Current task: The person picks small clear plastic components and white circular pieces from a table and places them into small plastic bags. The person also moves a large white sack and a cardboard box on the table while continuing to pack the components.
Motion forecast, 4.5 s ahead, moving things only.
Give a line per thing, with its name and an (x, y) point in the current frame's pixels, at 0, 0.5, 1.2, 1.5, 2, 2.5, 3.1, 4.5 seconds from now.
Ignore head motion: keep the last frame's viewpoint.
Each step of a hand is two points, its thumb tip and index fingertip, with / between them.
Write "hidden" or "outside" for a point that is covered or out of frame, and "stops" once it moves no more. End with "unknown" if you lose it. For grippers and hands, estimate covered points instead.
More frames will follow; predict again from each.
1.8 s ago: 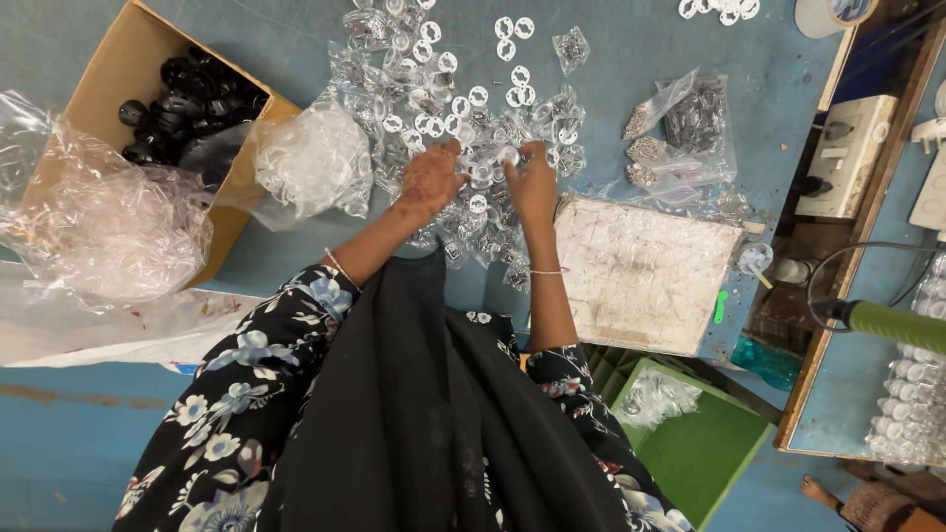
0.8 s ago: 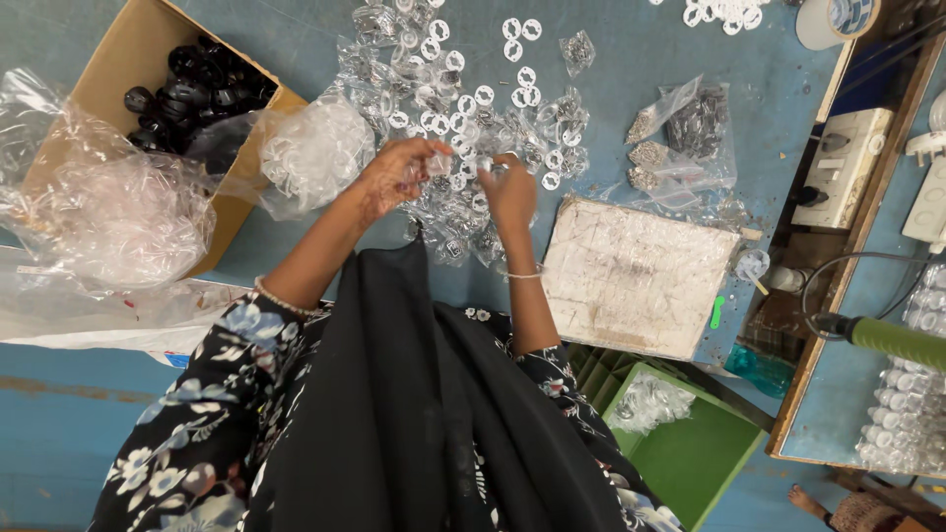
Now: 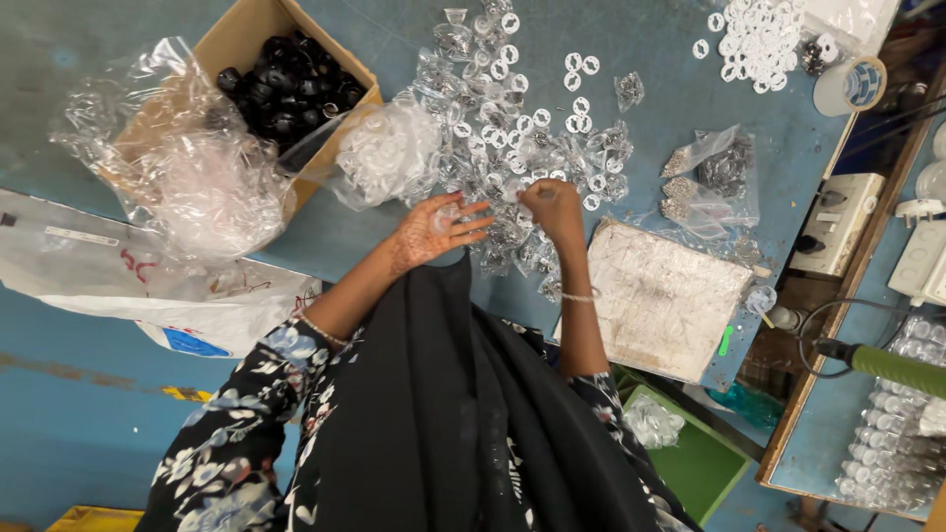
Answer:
handful of clear plastic caps: (443, 220) (423, 230) (352, 233) (337, 212) (363, 156) (383, 152) hidden hidden
left hand: (456, 192)/(463, 198) (418, 203)/(445, 203) (341, 204)/(366, 196) (313, 182)/(338, 169) (366, 121)/(382, 122) (389, 141)/(392, 138) (403, 145)/(380, 98) (546, 215)/(542, 209)
right hand: (522, 192)/(522, 200) (422, 229)/(413, 203) (365, 213)/(340, 202) (404, 148)/(405, 146) (417, 158)/(418, 168) (465, 155)/(459, 156) (547, 191)/(549, 175) (563, 203)/(580, 190)

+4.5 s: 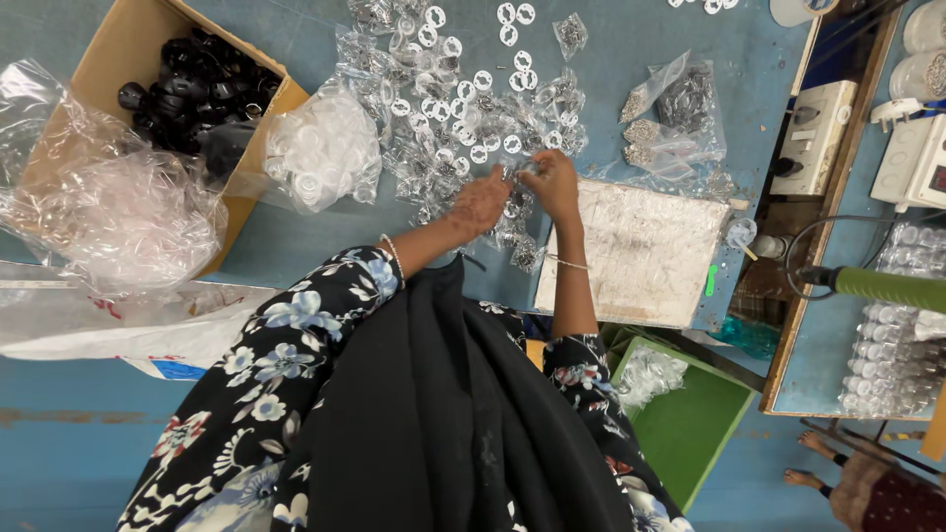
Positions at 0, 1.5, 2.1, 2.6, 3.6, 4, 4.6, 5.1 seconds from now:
clear bag of translucent plastic caps: (322, 149) (322, 149) (322, 149) (322, 149) (301, 160) (294, 152) (290, 149) (304, 143)
clear plastic cap: hidden (419, 35) (405, 68) (389, 106) hidden hidden hidden hidden
left hand: (505, 190)/(500, 185) (429, 45)/(422, 24) (444, 57)/(421, 43) (385, 112)/(381, 113) (320, 213)/(302, 209) (312, 169)/(304, 175) (341, 198)/(337, 195) (323, 138)/(308, 141)
right hand: (519, 175)/(535, 158) (572, 79)/(580, 99) (467, 116)/(464, 103) (471, 130)/(464, 108) (279, 162)/(277, 147) (331, 131)/(318, 117) (370, 186)/(314, 97) (329, 163)/(315, 154)

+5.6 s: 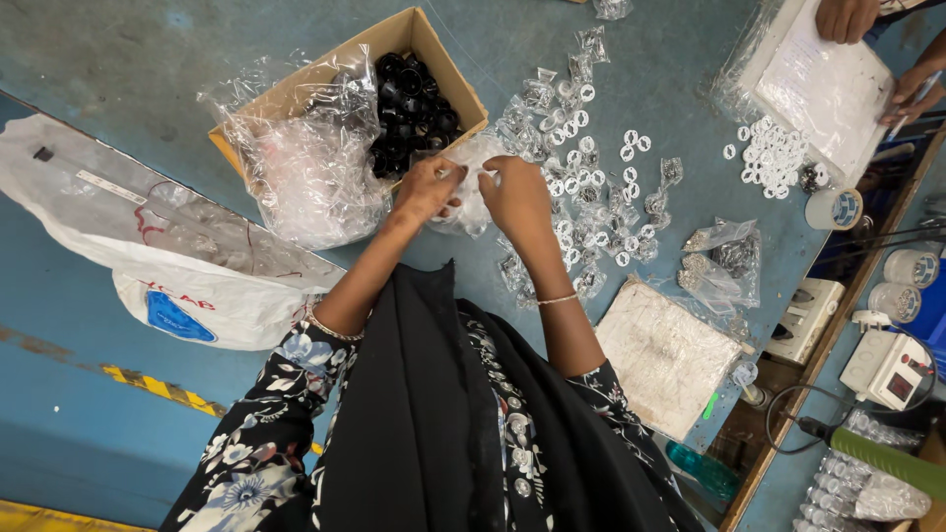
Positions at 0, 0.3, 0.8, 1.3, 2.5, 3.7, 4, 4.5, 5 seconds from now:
left hand: (465, 170)/(460, 176) (458, 165)/(459, 161) (467, 191)/(448, 161) (437, 197)/(434, 163) (430, 202)/(433, 198) (511, 247)/(524, 237) (535, 235)/(540, 204) (532, 164)/(538, 138) (547, 106)/(545, 122)
right hand: (484, 179)/(490, 168) (478, 165)/(481, 169) (471, 186)/(474, 140) (447, 191)/(452, 147) (540, 177)/(530, 179) (585, 203)/(587, 202) (581, 187)/(576, 160) (578, 185)/(583, 173) (568, 190)/(573, 180)

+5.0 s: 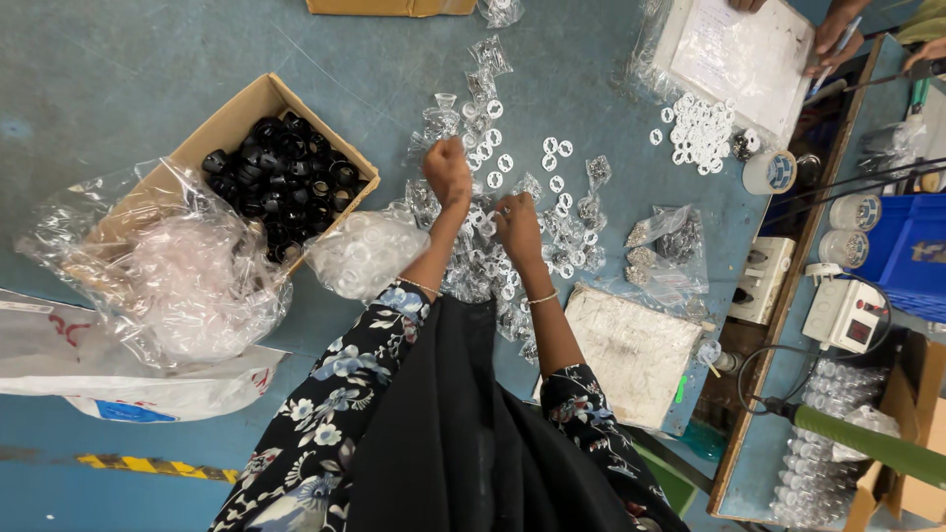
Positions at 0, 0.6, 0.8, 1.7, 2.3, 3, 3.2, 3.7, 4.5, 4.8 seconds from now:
handful of clear plastic parts: hidden (448, 136) (441, 127) (475, 168) (503, 201) (435, 292) (426, 297) (424, 319) (411, 322) (415, 334)
left hand: (455, 131)/(458, 147) (463, 127)/(455, 127) (434, 115)/(441, 113) (446, 88)/(432, 79) (510, 177)/(516, 184) (429, 270)/(450, 265) (429, 276)/(437, 271) (420, 280)/(444, 292) (414, 301)/(430, 300) (425, 313)/(445, 303)
right hand: (496, 212)/(499, 201) (484, 121)/(464, 96) (500, 133)/(493, 114) (487, 108)/(484, 94) (450, 135)/(466, 116) (456, 287)/(444, 275) (470, 231)/(482, 218) (440, 309)/(450, 297) (538, 256)/(541, 241) (529, 270)/(533, 253)

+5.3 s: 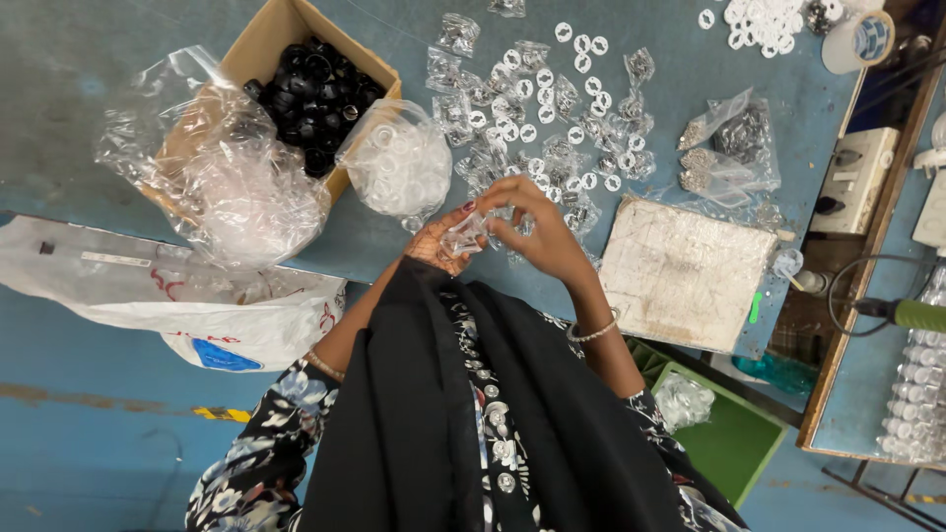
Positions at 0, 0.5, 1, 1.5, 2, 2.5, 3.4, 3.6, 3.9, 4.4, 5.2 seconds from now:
handful of clear plastic parts: (466, 233) (373, 175) (379, 163) (368, 185) (349, 193) hidden hidden hidden hidden hidden hidden
left hand: (463, 208)/(486, 209) (369, 147)/(393, 133) (375, 136)/(379, 137) (368, 157)/(372, 158) (348, 164)/(360, 162) (407, 170)/(396, 169) (362, 142)/(372, 146) (352, 96)/(365, 95) (423, 73)/(425, 57) (463, 74)/(488, 23) (357, 105)/(356, 33)
right hand: (489, 219)/(485, 205) (425, 137)/(439, 118) (433, 154)/(439, 142) (399, 183)/(387, 150) (406, 219)/(403, 220) (400, 224)/(388, 226) outside outside outside outside outside

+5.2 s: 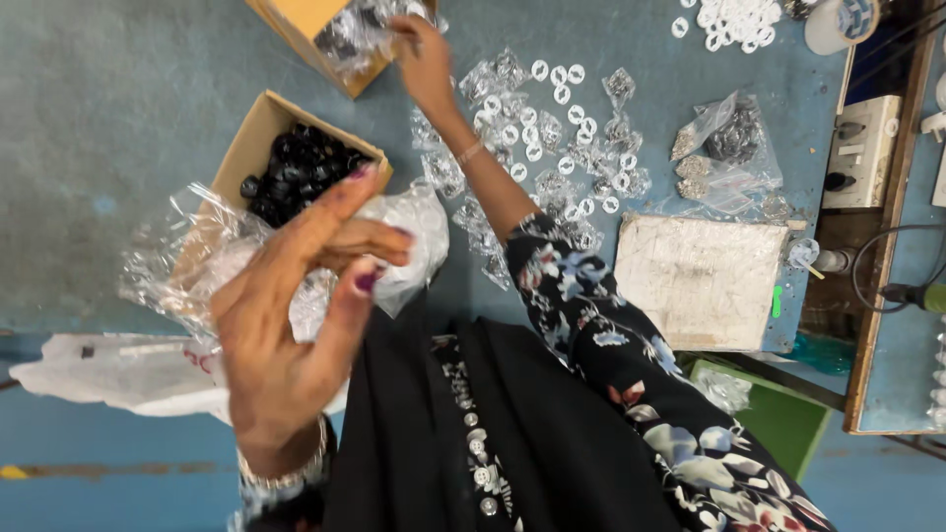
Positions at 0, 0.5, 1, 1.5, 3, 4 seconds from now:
small filled packet with white disc: (396, 21) (416, 31) stops
white circular piece: hidden hidden (579, 126) (625, 144) (720, 194) (727, 199)
small clear bag of metal screws: (695, 133) (695, 133) (695, 133) (695, 133) (691, 176) (691, 172)
left hand: (356, 278)/(344, 209) (500, 259)/(500, 228) (554, 114)/(547, 81) (548, 124)/(551, 127) (707, 170)/(705, 170) (698, 174)/(698, 174)
right hand: (382, 13)/outside (491, 163)/(487, 136) (583, 128)/(581, 114) (634, 130)/(615, 119) (713, 171)/(696, 183) (711, 178)/(705, 180)

